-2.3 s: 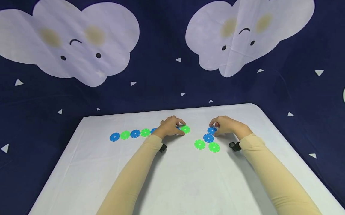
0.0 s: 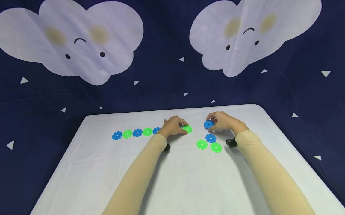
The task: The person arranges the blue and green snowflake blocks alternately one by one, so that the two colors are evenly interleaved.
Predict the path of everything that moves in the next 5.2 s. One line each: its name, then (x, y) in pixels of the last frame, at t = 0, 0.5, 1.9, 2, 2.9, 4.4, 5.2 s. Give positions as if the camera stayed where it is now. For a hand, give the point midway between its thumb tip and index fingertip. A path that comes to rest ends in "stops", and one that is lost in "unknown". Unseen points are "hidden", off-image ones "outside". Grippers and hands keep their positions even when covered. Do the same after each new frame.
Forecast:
blue snowflake block: (209, 125) (201, 125) (196, 128) stops
right hand: (209, 126) (201, 126) (196, 129) (196, 129) (214, 136) (204, 145) (204, 146)

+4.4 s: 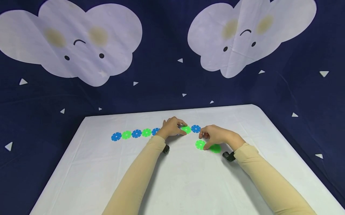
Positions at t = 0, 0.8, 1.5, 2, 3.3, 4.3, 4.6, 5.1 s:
green snowflake block: (201, 145) (200, 145) (200, 144) (200, 145) (207, 127) stops
left hand: (187, 130) (189, 129) (195, 127) (195, 128) stops
right hand: (203, 145) (203, 146) (200, 146) (201, 147) (207, 128) (205, 128) (205, 129) (207, 127)

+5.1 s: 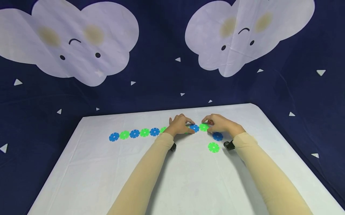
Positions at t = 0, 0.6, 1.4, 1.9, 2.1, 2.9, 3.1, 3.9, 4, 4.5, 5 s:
blue snowflake block: (218, 136) (218, 136) (218, 136) (219, 135) (219, 135) (219, 136) (219, 133) (215, 125) stops
left hand: (195, 129) (200, 128) (203, 128) (203, 128) unknown
right hand: (206, 127) (215, 135) (217, 138) (218, 137) (218, 137) (220, 138) (220, 135) (215, 127) (215, 127) (214, 127) (218, 130)

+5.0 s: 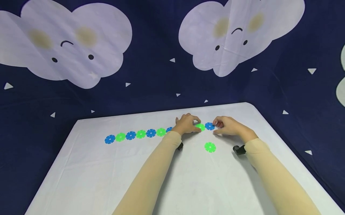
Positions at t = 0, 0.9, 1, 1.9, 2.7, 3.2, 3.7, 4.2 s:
green snowflake block: (210, 147) (210, 147) (210, 147) (211, 147) (223, 135) (227, 127) (225, 126) (222, 125)
left hand: (201, 127) (208, 128) (207, 128) (207, 127) (210, 126) (213, 127) stops
right hand: (214, 130) (211, 148) (210, 148) (211, 149) (223, 136) (227, 128) (224, 126) (221, 126)

